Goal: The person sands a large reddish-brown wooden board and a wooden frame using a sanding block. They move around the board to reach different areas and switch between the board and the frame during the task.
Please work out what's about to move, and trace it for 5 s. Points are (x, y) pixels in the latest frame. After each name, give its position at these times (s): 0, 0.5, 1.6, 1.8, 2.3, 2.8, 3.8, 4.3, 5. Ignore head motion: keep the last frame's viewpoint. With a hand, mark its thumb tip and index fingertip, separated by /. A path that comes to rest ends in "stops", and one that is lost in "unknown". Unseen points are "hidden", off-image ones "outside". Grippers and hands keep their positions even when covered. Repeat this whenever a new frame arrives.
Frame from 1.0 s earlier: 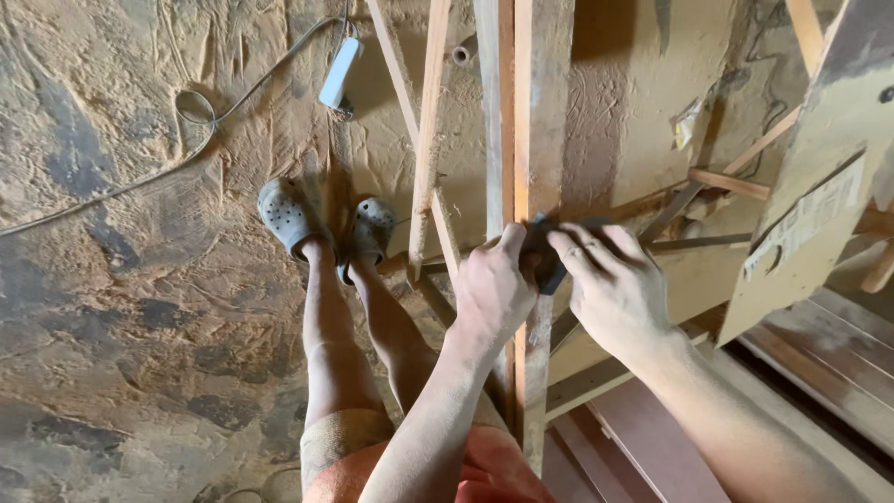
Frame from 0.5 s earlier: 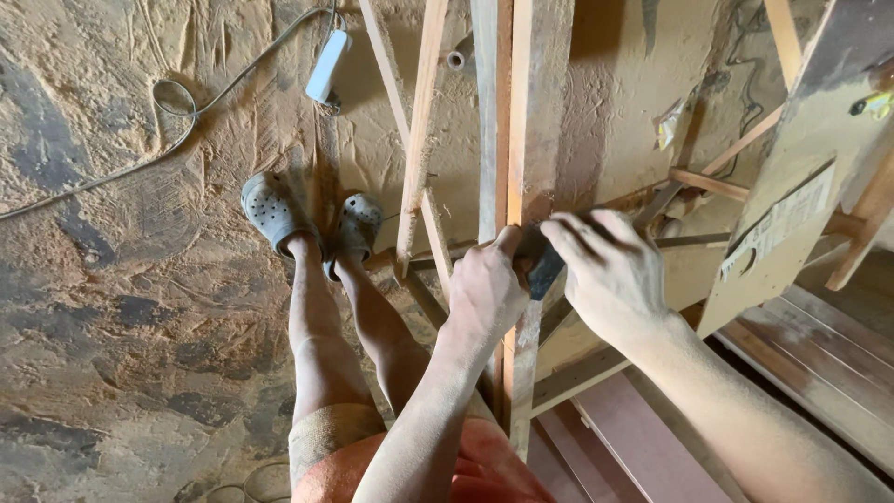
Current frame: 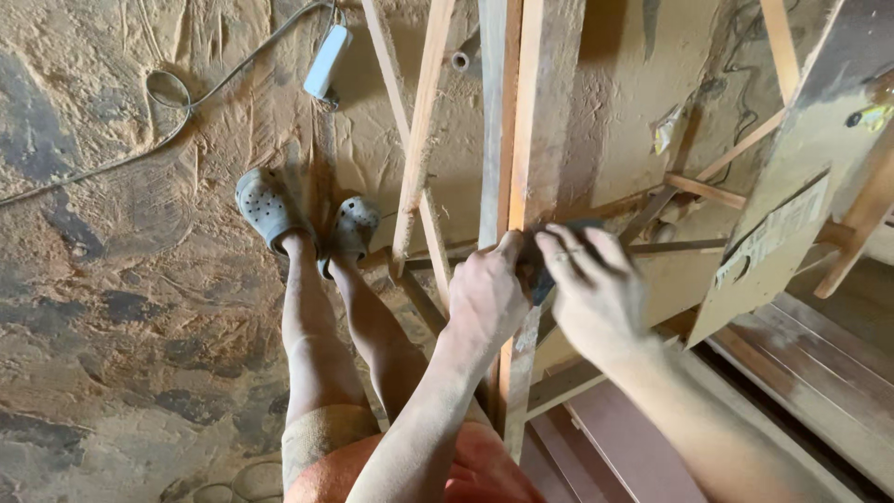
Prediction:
dark rectangular scraper blade: (536, 268) (534, 269) (545, 261) (552, 244) (554, 223) (503, 203) (513, 207) (510, 203) (493, 249)
dark rectangular scraper blade: (581, 233) (569, 240) (577, 246) (581, 264) (597, 267) (577, 288) (550, 238) (556, 204) (567, 138)
left hand: (518, 278)/(520, 245) (518, 273)/(523, 245) (526, 262)/(532, 246) (531, 253)/(536, 239) (540, 229)/(534, 222) (509, 237)/(484, 230) (503, 246)/(485, 195) (499, 240)/(480, 196) (488, 272)/(481, 239)
right hand: (572, 264)/(548, 233) (568, 281)/(541, 243) (577, 274)/(552, 243) (573, 266)/(551, 235) (595, 270)/(580, 239) (569, 281)/(561, 264) (550, 253)/(528, 232) (543, 244)/(522, 224) (563, 155)/(554, 129)

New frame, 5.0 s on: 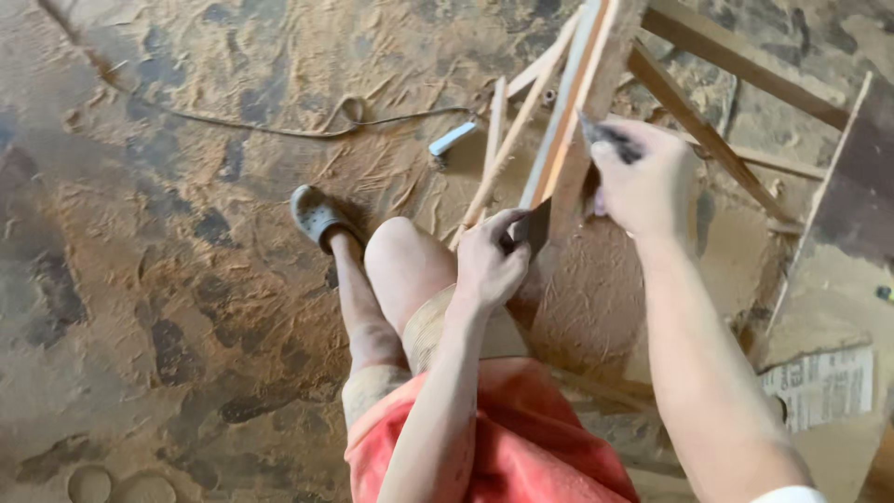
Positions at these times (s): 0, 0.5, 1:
dark rectangular scraper blade: (531, 226) (534, 246) (391, 85)
dark rectangular scraper blade: (609, 138) (603, 206) (628, 261)
left hand: (520, 245)/(524, 216) (517, 229)/(513, 204) (378, 53)/outside
right hand: (604, 149)/(601, 132) (617, 177)/(608, 161) (681, 206)/(653, 206)

